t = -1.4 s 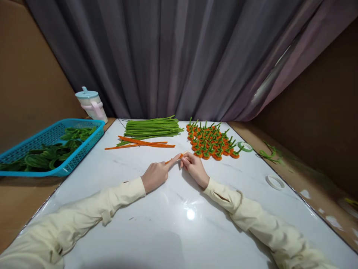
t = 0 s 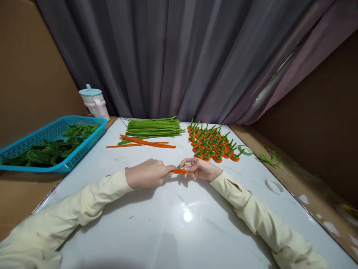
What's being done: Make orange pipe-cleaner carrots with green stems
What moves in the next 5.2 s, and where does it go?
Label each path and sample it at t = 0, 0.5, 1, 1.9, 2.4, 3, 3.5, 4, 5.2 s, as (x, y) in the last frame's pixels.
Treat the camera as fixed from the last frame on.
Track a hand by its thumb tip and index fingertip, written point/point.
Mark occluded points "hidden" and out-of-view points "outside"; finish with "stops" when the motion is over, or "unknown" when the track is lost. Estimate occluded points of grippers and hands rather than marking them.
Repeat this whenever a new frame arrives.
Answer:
coiled orange pipe cleaner: (180, 171) (177, 164) (177, 163) (177, 152) (181, 152) (183, 157) (183, 161) (184, 157) (182, 160)
thin wooden stick: (175, 171) (173, 162) (174, 161) (177, 149) (181, 149) (183, 148) (183, 150) stops
left hand: (167, 174)/(176, 169) (170, 159)/(166, 163) (169, 160)/(167, 161) (181, 132)/(182, 137) (186, 135)/(187, 141) (191, 149)/(190, 154) (190, 155)/(189, 163) (188, 150)/(191, 156) (186, 157)/(188, 163)
right hand: (185, 170)/(183, 167) (183, 164)/(186, 159) (185, 167)/(181, 160) (177, 163)/(172, 165) (181, 161)/(175, 165) (181, 162)/(182, 164) (179, 164)/(178, 161) stops

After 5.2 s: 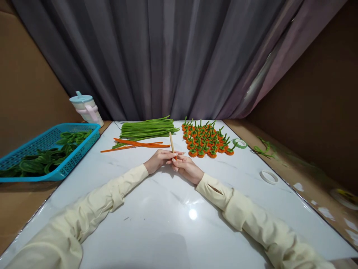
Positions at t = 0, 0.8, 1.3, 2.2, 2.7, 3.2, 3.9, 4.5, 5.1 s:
left hand: (177, 155)/(180, 161) (175, 155)/(184, 156) (175, 156)/(182, 156) (175, 155)/(183, 157) (175, 156)/(182, 155) (177, 158)/(176, 167) (176, 156)/(176, 163) (175, 153)/(179, 158) (177, 155)/(170, 167)

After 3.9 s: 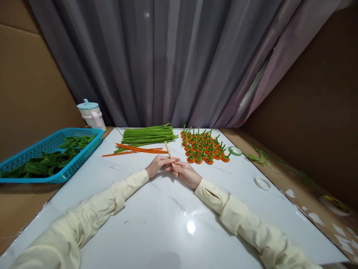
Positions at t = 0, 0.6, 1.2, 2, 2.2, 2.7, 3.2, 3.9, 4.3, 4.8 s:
coiled orange pipe cleaner: (172, 164) (172, 164) (173, 164) (172, 166) (172, 166) (173, 166) (173, 166) (171, 165) (173, 166) (167, 184)
thin wooden stick: (170, 156) (169, 155) (170, 156) (170, 156) (170, 156) (171, 160) (171, 159) (169, 157) (166, 157) (152, 189)
left hand: (175, 161)/(175, 168) (174, 158)/(178, 163) (176, 160)/(170, 171) (176, 162)/(172, 170) (175, 163)/(174, 170) (175, 167)/(182, 168) (177, 165)/(181, 169) (177, 162)/(171, 172) (173, 161)/(177, 163) (178, 190)/(179, 193)
right hand: (172, 165)/(170, 167) (172, 163)/(169, 164) (174, 162)/(171, 167) (173, 166)/(171, 169) (173, 167)/(172, 170) (172, 170)/(168, 167) (171, 170)/(168, 166) (171, 168)/(169, 167) (171, 168)/(168, 166) (172, 184)/(169, 185)

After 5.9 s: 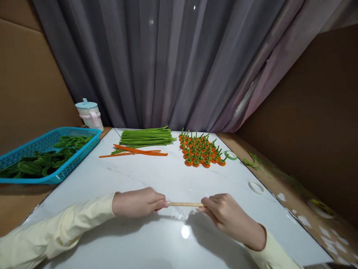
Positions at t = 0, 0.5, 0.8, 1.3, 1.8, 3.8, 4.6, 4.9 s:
coiled orange pipe cleaner: (159, 204) (138, 185) (138, 183) (137, 185) (136, 185) (138, 185) (163, 182) (163, 183)
thin wooden stick: (186, 204) (175, 178) (145, 171) (142, 173) stops
green pipe cleaner: hidden hidden hidden hidden hidden (207, 144) (212, 179) (212, 179)
left hand: (168, 203)/(156, 212) (148, 172)/(146, 186) (146, 172)/(147, 183) (147, 173)/(146, 184) (146, 174)/(146, 185) (148, 176)/(152, 184) (170, 179)/(168, 189) (171, 181)/(167, 190)
right hand: (200, 206)/(209, 216) (188, 181)/(194, 185) (154, 168)/(162, 164) (137, 146)/(137, 142) (139, 136)/(140, 133) (186, 139)/(181, 145) (215, 181)/(208, 184) (215, 180)/(208, 183)

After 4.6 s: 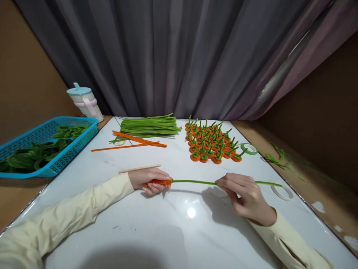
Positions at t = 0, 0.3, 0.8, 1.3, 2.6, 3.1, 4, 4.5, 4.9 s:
green pipe cleaner: (224, 183) (224, 182) (230, 183) (225, 182) (191, 181) (192, 183) (190, 184) (189, 186) (188, 186)
left hand: (170, 179)/(167, 190) (170, 181)/(166, 191) (173, 183)/(169, 194) (173, 181)/(168, 192) (172, 183)/(160, 191) (170, 174)/(161, 186) (172, 179)/(158, 188) (172, 178)/(158, 188) (171, 179)/(161, 191)
right hand: (227, 186)/(217, 189) (228, 184)/(218, 188) (225, 187)/(210, 187) (224, 186)/(208, 184) (191, 185)/(178, 183) (191, 187)/(180, 185) (192, 190)/(181, 191) (190, 189)/(182, 193) (190, 190)/(182, 194)

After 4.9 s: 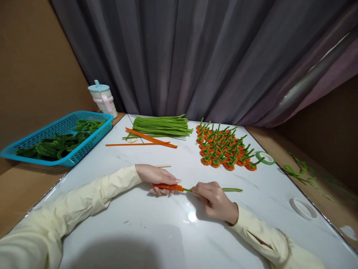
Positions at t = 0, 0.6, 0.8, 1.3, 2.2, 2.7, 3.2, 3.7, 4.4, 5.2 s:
coiled orange pipe cleaner: (169, 187) (173, 192) (168, 189) (177, 163) (178, 168) (180, 164) (178, 164) (176, 160) (176, 167) (172, 163)
green pipe cleaner: (200, 191) (200, 191) (200, 191) (194, 181) (184, 187) (186, 186) (186, 185) (183, 187) stops
left hand: (183, 182)/(172, 192) (185, 188)/(177, 197) (184, 185)/(177, 192) (173, 149)/(176, 148) (183, 150)/(185, 154) (179, 145)/(185, 152) (177, 142)/(183, 147) (190, 157)/(179, 168) (182, 147)/(181, 156) (170, 136)/(177, 146)
right hand: (201, 194)/(194, 198) (200, 195)/(192, 199) (199, 192)/(192, 197) (191, 179)/(191, 186) (180, 184)/(179, 196) (182, 181)/(180, 192) (182, 181)/(180, 191) (180, 184)/(182, 202) (180, 185)/(179, 199) (180, 187)/(179, 200)

